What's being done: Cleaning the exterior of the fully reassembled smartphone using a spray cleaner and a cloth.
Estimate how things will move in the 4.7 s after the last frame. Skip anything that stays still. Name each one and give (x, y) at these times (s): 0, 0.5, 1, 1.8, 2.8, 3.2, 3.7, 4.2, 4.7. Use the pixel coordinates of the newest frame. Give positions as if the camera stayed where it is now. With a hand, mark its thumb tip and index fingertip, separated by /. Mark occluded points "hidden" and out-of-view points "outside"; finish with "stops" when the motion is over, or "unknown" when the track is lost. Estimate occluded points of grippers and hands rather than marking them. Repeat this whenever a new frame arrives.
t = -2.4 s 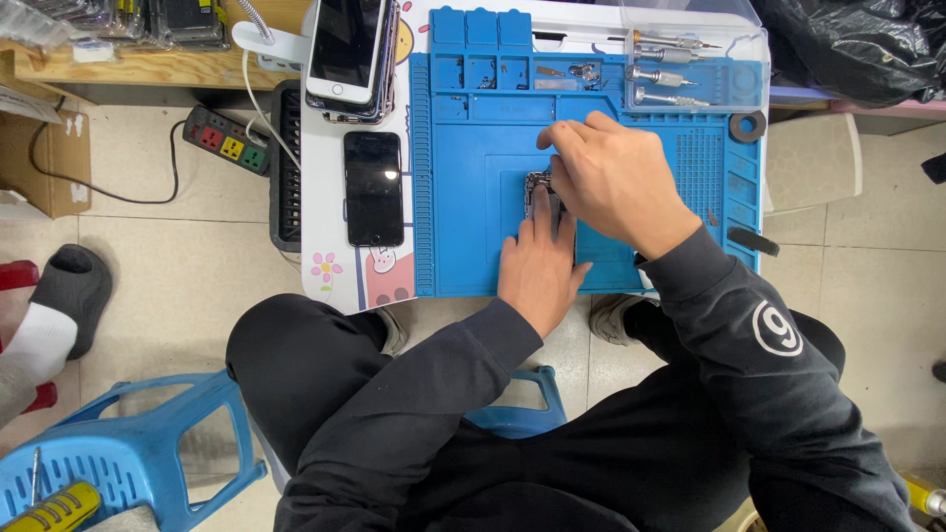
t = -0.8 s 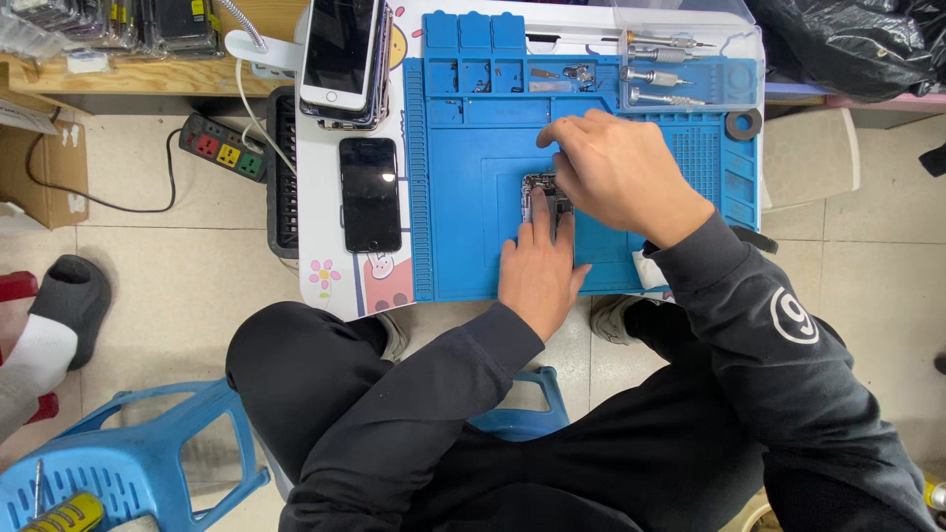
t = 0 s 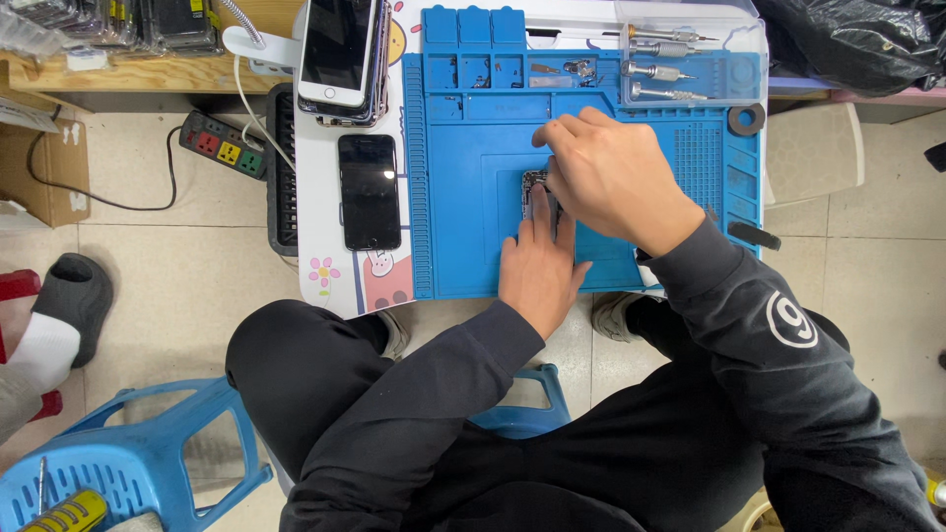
left hand: (586, 262)/(565, 209) (586, 262)/(566, 209) (588, 262)/(566, 212) (538, 283)/(532, 265) (556, 259)/(546, 248) (557, 258)/(547, 243) (555, 268)/(543, 253) (518, 268)/(532, 267) (530, 267)/(530, 267)
right hand: (559, 157)/(554, 151) (560, 153)/(554, 145) (560, 150)/(560, 147) (560, 149)/(557, 144) (549, 130)/(540, 124) (551, 126)/(537, 119) (552, 126)/(541, 114) (546, 123)/(543, 107) (539, 130)/(538, 126)

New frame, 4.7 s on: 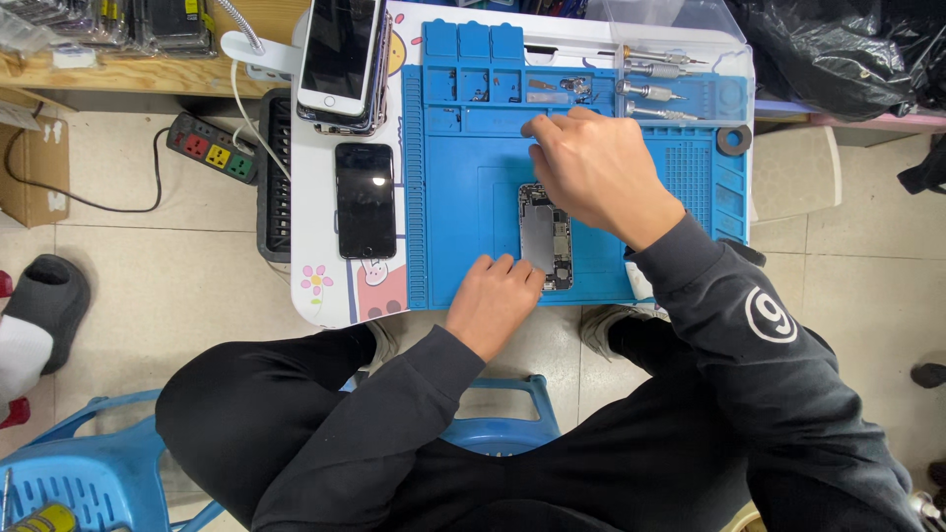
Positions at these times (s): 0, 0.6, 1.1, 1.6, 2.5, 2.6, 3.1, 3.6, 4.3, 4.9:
silver iPhone body: (545, 236) (546, 235) (547, 233) (546, 232) (544, 234) (544, 234) (551, 241) (563, 244) (553, 232) (556, 228)
light blue precision screwdriver: hidden hidden (729, 140) (763, 181) (735, 188) (738, 197) stops
left hand: (525, 280)/(526, 280) (523, 284)/(525, 287) (506, 291)/(525, 293) (508, 288)/(525, 288) (535, 289)/(532, 275) (534, 287)/(532, 274) (550, 324)/(540, 298) (546, 294)/(529, 263) (508, 256)/(497, 249) (530, 251)/(531, 209)
right hand: (539, 146)/(539, 142) (558, 165)/(554, 149) (728, 150)/(718, 130) (771, 208)/(772, 199) (732, 203)/(751, 190) (727, 205)/(747, 193) (559, 289)/(582, 268) (603, 269)/(595, 270) (597, 272)/(589, 265) (641, 223)/(653, 216)

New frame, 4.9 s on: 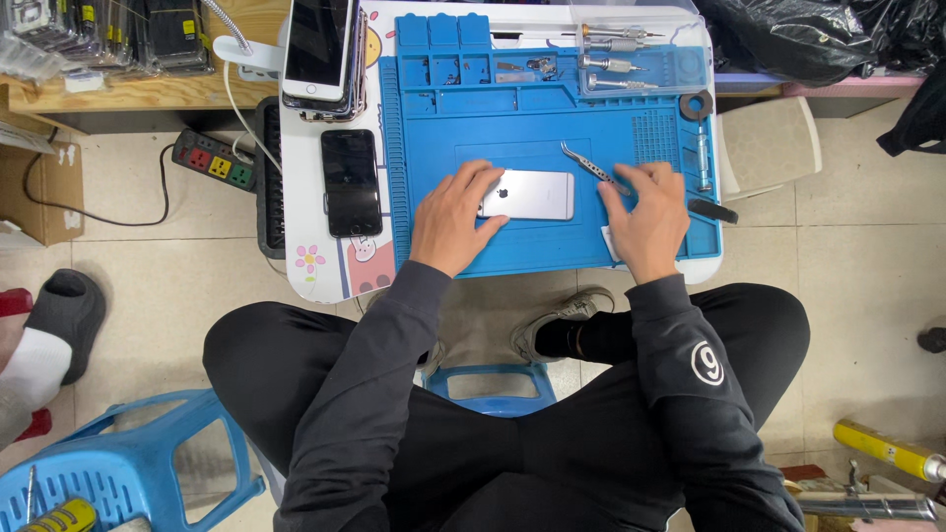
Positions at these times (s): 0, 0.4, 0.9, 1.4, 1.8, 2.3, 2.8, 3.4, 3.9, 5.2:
yellow spray can: (24, 516) (24, 516) (24, 516) outside outside outside (520, 253) (575, 294) (565, 286) (586, 292)
left hand: (503, 217)/(500, 176) (499, 226)/(492, 170) (131, 501)/outside outside outside outside (550, 260)/(490, 183) (565, 279)/(528, 195) (496, 225)/(497, 174) (493, 226)/(492, 171)
right hand: (605, 184)/(617, 176) (603, 188)/(608, 189) (623, 229)/(623, 228) (612, 224)/(612, 224) (602, 225)/(595, 226) (553, 250)/(548, 246) (522, 306)/(556, 228) (550, 289)/(579, 196) (529, 260)/(546, 190) (557, 263)/(571, 197)

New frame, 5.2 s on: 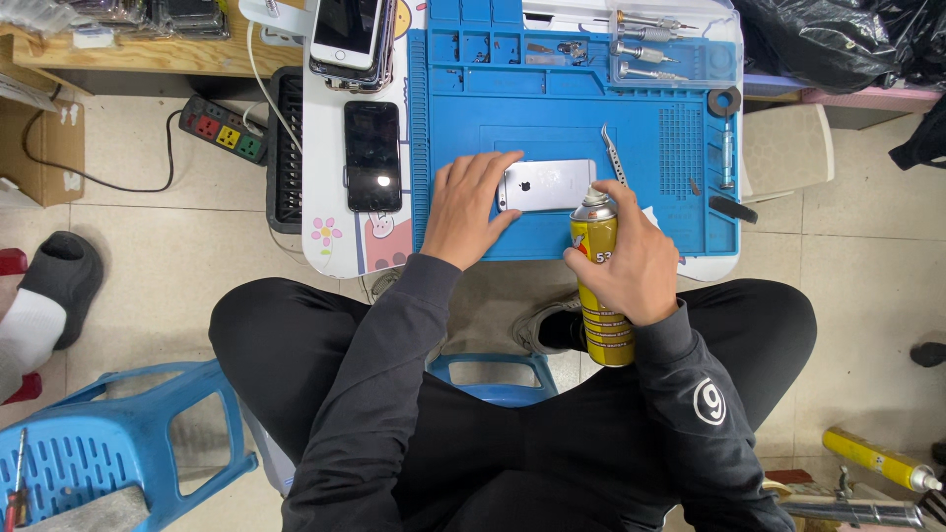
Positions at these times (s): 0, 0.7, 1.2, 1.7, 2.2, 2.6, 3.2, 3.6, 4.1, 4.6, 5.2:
yellow spray can: (603, 284) (627, 282) (609, 287) (611, 291) (592, 293) (608, 279) (516, 316) (261, 395) outside (24, 510) (55, 497)
small white cloth: (652, 219) (652, 219) (652, 219) (652, 219) (652, 219) (652, 219) (652, 219) (652, 219) (652, 219) (652, 219) (641, 240)
left hand: (514, 212)/(519, 155) (514, 210)/(520, 154) (514, 211)/(520, 156) (497, 214)/(507, 154) (491, 214)/(501, 158) (475, 212)/(478, 163) (553, 374)/(486, 279) (219, 520)/(50, 513) outside outside (85, 447)/(10, 479)
right hand: (579, 252)/(600, 185) (607, 249)/(625, 183) (586, 262)/(600, 194) (588, 261)/(602, 196) (564, 269)/(575, 202) (586, 249)/(605, 184) (475, 366)/(536, 288) (515, 352)/(531, 272) (572, 290)/(577, 247) (633, 221)/(641, 204) (642, 235)/(656, 227)

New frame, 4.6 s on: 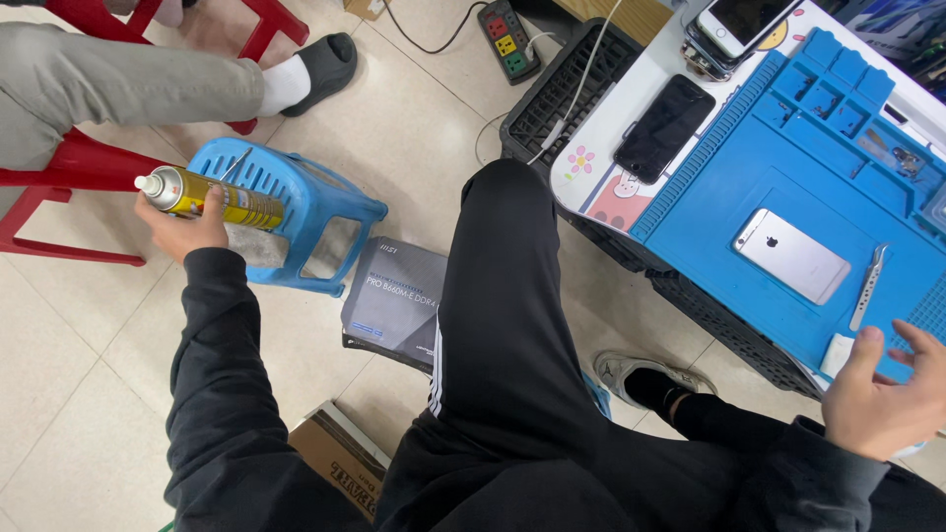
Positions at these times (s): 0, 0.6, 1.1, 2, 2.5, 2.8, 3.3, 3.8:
yellow spray can: (216, 199) (240, 204) stops
small white cloth: (838, 355) (836, 359) (858, 332) (793, 249) (758, 233) (769, 215) (790, 233) (849, 247)
left hand: (215, 186)/(154, 187) (364, 176)/(322, 160) (747, 257)/(778, 200) (753, 242)/(786, 202) (750, 241)/(784, 200) (750, 239)/(782, 187) (744, 244)/(779, 184) (749, 245)/(779, 192)
right hand: (874, 332)/(898, 323) (851, 353)/(869, 357) (875, 333)/(939, 323) (786, 268)/(794, 235) (726, 260)/(763, 225) (733, 244)/(772, 207) (752, 246)/(789, 225) (810, 251)/(860, 239)

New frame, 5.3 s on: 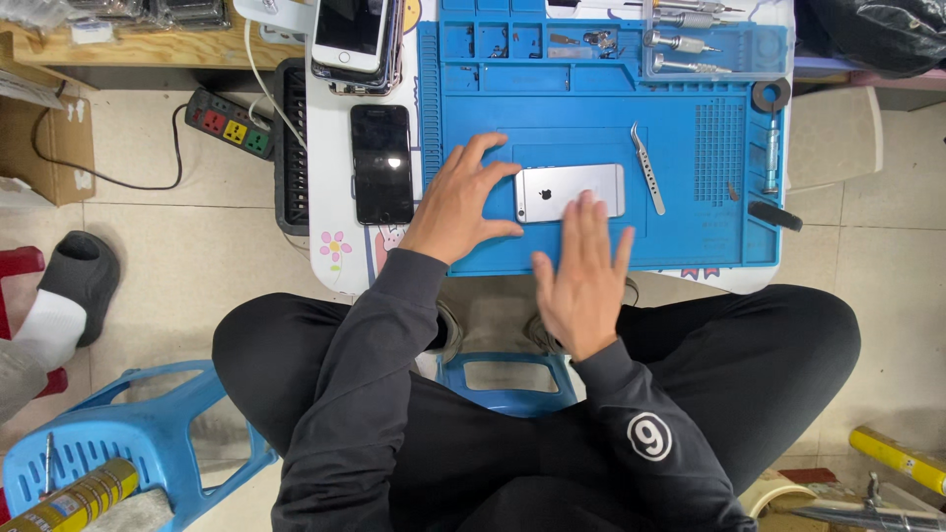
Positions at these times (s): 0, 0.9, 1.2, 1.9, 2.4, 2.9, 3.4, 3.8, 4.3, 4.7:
small white cloth: (585, 195) (624, 175) (588, 169) (565, 155) (552, 153) (552, 158) (606, 170) (626, 179) (582, 165) (546, 176)
left hand: (520, 233)/(515, 173) (524, 228)/(516, 172) (523, 228)/(517, 173) (522, 226)/(513, 149) (521, 225)/(513, 141) (516, 227)/(514, 157) (518, 231)/(521, 162) (523, 229)/(522, 167) stops
right hand: (534, 251)/(568, 202) (562, 228)/(610, 182) (535, 234)/(571, 180) (517, 218)/(555, 161) (514, 215)/(541, 162) (518, 224)/(537, 172) (549, 228)/(583, 177) (578, 232)/(617, 187) (532, 231)/(565, 178) (508, 240)/(535, 187)

